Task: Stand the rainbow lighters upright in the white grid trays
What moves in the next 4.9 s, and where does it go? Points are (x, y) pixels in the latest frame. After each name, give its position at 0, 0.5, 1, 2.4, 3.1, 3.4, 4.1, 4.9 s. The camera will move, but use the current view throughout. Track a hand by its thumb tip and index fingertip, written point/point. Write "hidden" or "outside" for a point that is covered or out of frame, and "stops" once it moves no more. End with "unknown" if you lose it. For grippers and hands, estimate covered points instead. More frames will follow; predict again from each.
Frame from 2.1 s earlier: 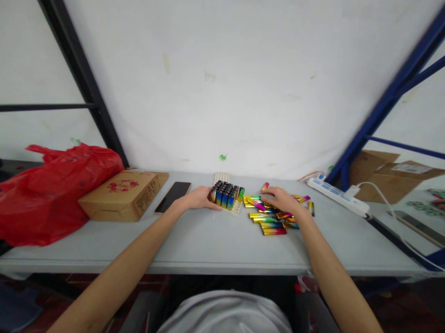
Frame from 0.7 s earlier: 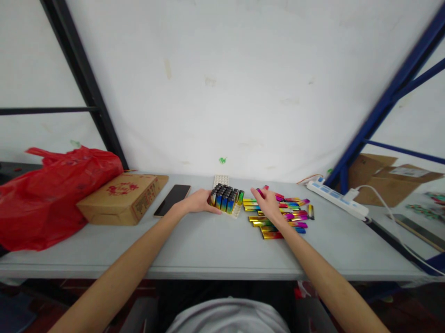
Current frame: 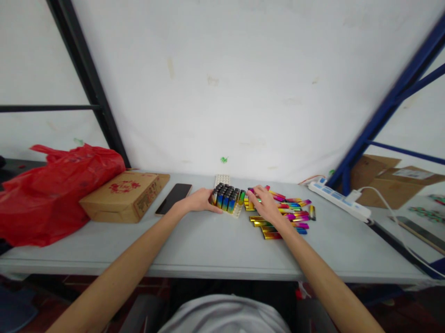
magenta and gold lighter: (252, 193) (246, 199) (241, 199) (240, 198) (241, 199) (240, 198) (240, 198) hidden
magenta and gold lighter: (277, 196) (277, 196) (277, 196) (266, 188) (259, 191) (260, 194) (258, 195) (245, 199)
right hand: (249, 192)/(253, 201) (240, 200)/(246, 206) (241, 198)/(249, 206) (261, 185)/(264, 190) (253, 186)/(253, 196) (257, 183)/(261, 199) (256, 186)/(257, 201) (244, 197)/(247, 200)

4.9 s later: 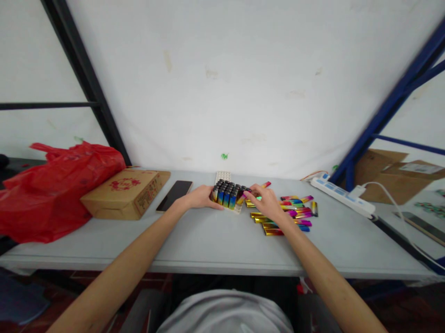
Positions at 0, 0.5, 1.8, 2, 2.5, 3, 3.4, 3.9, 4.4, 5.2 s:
red and gold lighter: (266, 186) (266, 186) (271, 177) (264, 180) (256, 190) (256, 192) (255, 188) (241, 200) stops
red and gold lighter: hidden hidden hidden hidden (272, 196) (272, 196) (272, 196) (272, 196) (271, 190) (270, 181)
right hand: (244, 193)/(248, 197) (243, 195)/(249, 197) (265, 178)/(265, 175) (261, 178)/(260, 176) (246, 187)/(253, 196) (247, 189)/(254, 200) (249, 189)/(249, 193) (240, 198)/(247, 205) (256, 188)/(259, 195) (270, 182)/(271, 182)

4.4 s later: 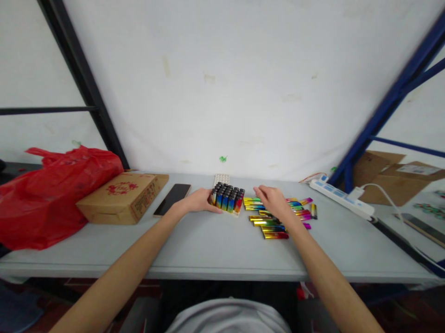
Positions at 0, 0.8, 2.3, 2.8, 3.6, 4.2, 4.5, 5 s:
white grid tray with lighters: (227, 200) (227, 199) (230, 196) (230, 196) (231, 194) (242, 191) (251, 190) (255, 182)
red and gold lighter: (270, 192) (269, 184) (254, 189) (244, 199) (243, 199) (253, 195) (262, 194) (264, 186)
green and gold lighter: (252, 200) (252, 200) (252, 200) (252, 200) (252, 200) (263, 203) (265, 204) (267, 200)
left hand: (221, 213)/(217, 201) (222, 213)/(218, 201) (227, 210)/(218, 197) (227, 211)/(218, 197) (228, 207)/(220, 197) (237, 204)/(232, 180) (247, 202)/(238, 187) (250, 193)/(244, 175)
right hand: (255, 191)/(258, 198) (269, 185)/(270, 185) (251, 190)/(249, 192) (242, 198)/(247, 201) (251, 201)/(249, 198) (256, 207)/(255, 207) (260, 205)/(262, 208) (259, 203)/(259, 204)

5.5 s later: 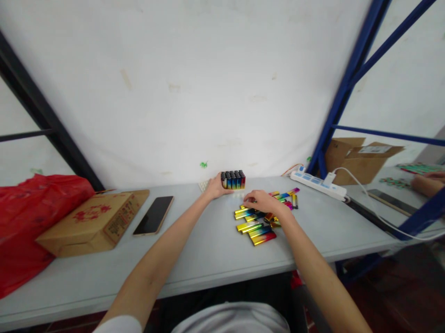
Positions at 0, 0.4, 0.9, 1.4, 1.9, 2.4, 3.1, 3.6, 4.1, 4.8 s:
white grid tray: (204, 185) (204, 185) (223, 205) (221, 205) (221, 205) (220, 206) (219, 207) (223, 206) (218, 205) (219, 204)
green and gold lighter: (249, 200) (246, 204) (246, 189) (228, 183) (233, 190) (220, 196) (212, 195) (210, 196) (206, 196) (205, 195)
red and gold lighter: (265, 239) (265, 239) (265, 239) (265, 239) (265, 239) (265, 239) (265, 239) (261, 242) (260, 224) (227, 187)
left hand: (234, 192)/(225, 174) (213, 202)/(209, 197) (216, 217)/(220, 199) (214, 216)/(211, 203) (218, 217)/(212, 202) (218, 218)/(212, 203) (217, 218)/(214, 204) (217, 217)/(214, 204) (213, 215)/(210, 202) (214, 215)/(210, 203)
right hand: (244, 204)/(244, 204) (246, 204)/(246, 205) (239, 187)/(244, 192) (224, 179)/(231, 190) (228, 187)/(235, 197) (217, 191)/(225, 198) (209, 197)/(213, 198) (259, 235)/(258, 235) (262, 228)/(256, 227) (225, 174)/(226, 182)

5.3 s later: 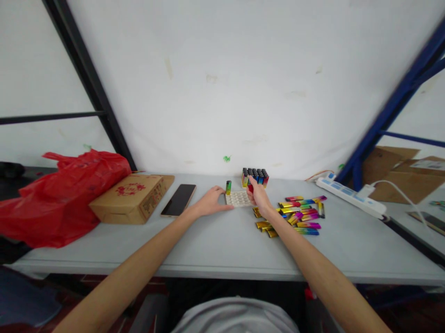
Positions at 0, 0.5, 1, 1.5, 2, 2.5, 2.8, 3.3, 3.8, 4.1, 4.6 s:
red and gold lighter: (250, 188) (249, 191) (235, 191) (231, 190) stops
blue and gold lighter: hidden hidden hidden hidden (280, 233) (280, 232) (285, 243) (290, 256) (301, 245) (309, 237) (309, 237)
blue and gold lighter: hidden hidden hidden hidden hidden hidden hidden (296, 234) (287, 215) (265, 196) (244, 181)
right hand: (248, 175)/(252, 192) (247, 180)/(250, 195) (235, 188)/(236, 188) (230, 191)/(230, 191) (262, 200)/(262, 202) (286, 233)/(283, 231) (288, 226)/(285, 230) (282, 242)/(284, 245) (277, 211)/(283, 220) (266, 194)/(263, 192) (240, 179)/(240, 184)

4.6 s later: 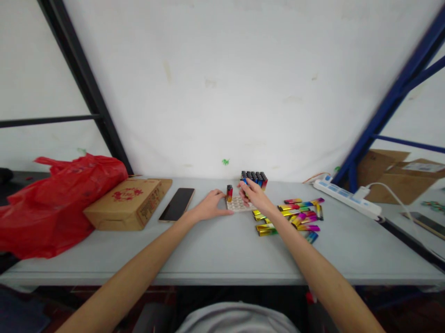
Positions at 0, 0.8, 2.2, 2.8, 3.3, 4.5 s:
blue and gold lighter: (244, 184) (248, 192) (231, 195) stops
magenta and gold lighter: (309, 228) (309, 228) (309, 228) (309, 228) (313, 220) (248, 195)
right hand: (240, 182)/(239, 187) (241, 188)/(245, 198) (242, 193)/(243, 196) (315, 228)/(310, 225) (316, 224)/(310, 219) (247, 186)/(247, 200)

